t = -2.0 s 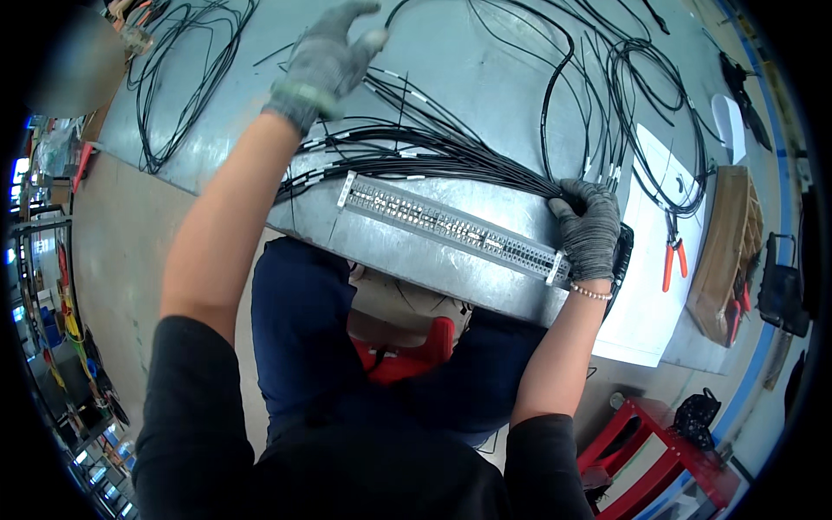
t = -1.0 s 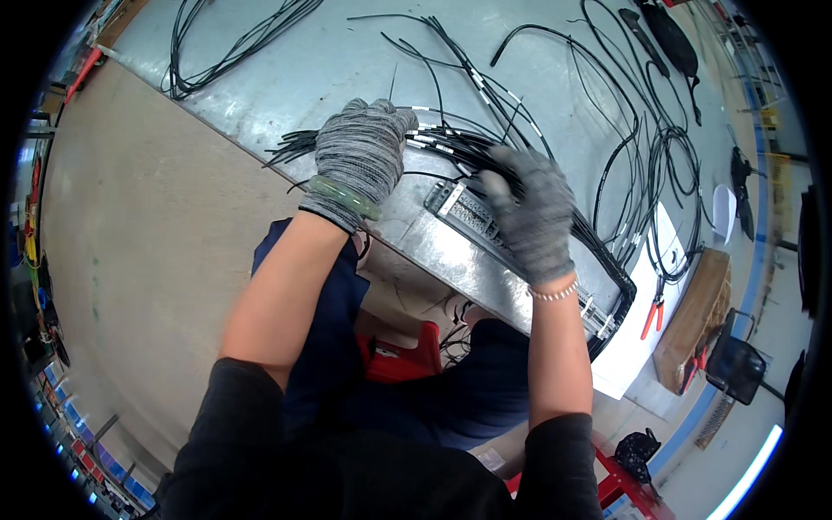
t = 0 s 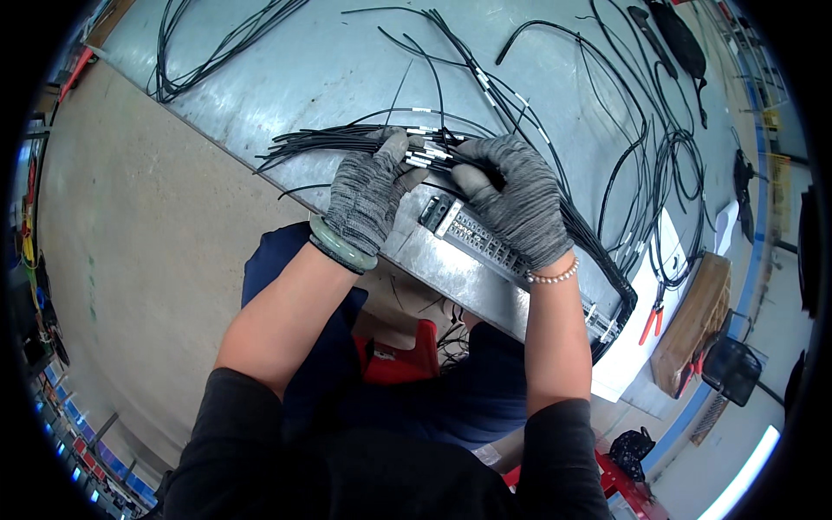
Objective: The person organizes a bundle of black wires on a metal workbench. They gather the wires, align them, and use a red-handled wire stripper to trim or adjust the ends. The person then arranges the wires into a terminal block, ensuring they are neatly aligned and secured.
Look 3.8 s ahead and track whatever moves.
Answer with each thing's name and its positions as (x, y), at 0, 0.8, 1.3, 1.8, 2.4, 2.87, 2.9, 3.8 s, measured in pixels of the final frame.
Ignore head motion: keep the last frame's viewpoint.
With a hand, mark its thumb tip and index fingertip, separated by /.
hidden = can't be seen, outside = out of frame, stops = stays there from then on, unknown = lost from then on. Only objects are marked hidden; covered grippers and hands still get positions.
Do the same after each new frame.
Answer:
left hand: (399, 133)/(406, 139) (421, 140)/(415, 131) (424, 135)/(421, 128) (425, 133)/(422, 125) (426, 135)/(419, 124) (425, 141)/(428, 136) stops
right hand: (458, 175)/(467, 155) (463, 144)/(462, 142) (459, 143)/(457, 144) (465, 151)/(463, 152) (455, 157)/(461, 158) (455, 155)/(464, 148) (454, 156)/(464, 149) (461, 148)/(462, 141)

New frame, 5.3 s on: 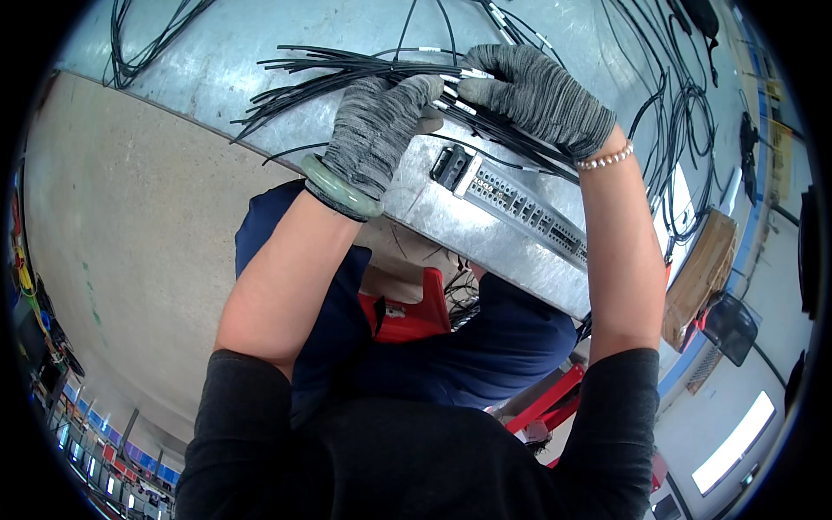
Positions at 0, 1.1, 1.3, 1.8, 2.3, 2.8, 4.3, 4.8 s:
left hand: (433, 90)/(435, 86) (435, 81)/(440, 88) (433, 77)/(437, 85) (442, 94)/(440, 82) (445, 108)/(440, 88) (441, 97)/(446, 75) (439, 104)/(439, 78) (438, 92)/(438, 72)
right hand: (460, 90)/(460, 76) (461, 95)/(466, 78) (463, 93)/(463, 76) (466, 65)/(471, 84) (464, 77)/(465, 70) (470, 56)/(467, 53) (464, 85)/(472, 74) (458, 81)/(482, 76)

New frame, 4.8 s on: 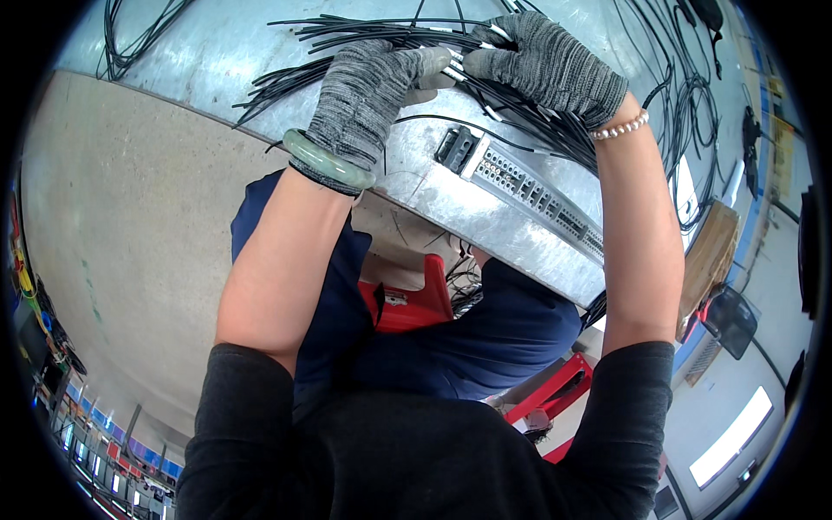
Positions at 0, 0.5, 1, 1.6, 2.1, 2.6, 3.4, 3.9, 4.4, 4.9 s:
large bundle of black wires with white labels: (459, 69) (457, 67) (457, 66) (457, 65) (471, 65) (467, 69) (535, 109) (590, 137) stops
small bunch of black wires: hidden hidden hidden hidden hidden (515, 33) (673, 144) (679, 96) (649, 100) (638, 106)
left hand: (441, 72)/(440, 53) (441, 58)/(435, 76) (446, 53)/(436, 73) (444, 47)/(440, 69) (431, 20)/(441, 32) (437, 25)/(440, 39) (496, 69)/(484, 83) (704, 81)/(681, 78) (677, 107)/(653, 72) (559, 151)/(564, 118)
right hand: (463, 61)/(487, 56) (462, 71)/(485, 61) (466, 59)/(487, 46) (464, 64)/(483, 59) (485, 42)/(488, 55) (479, 32)/(505, 27) (712, 134)/(687, 125) (656, 99)/(651, 62) (606, 114)/(593, 118) (630, 101)/(607, 105)

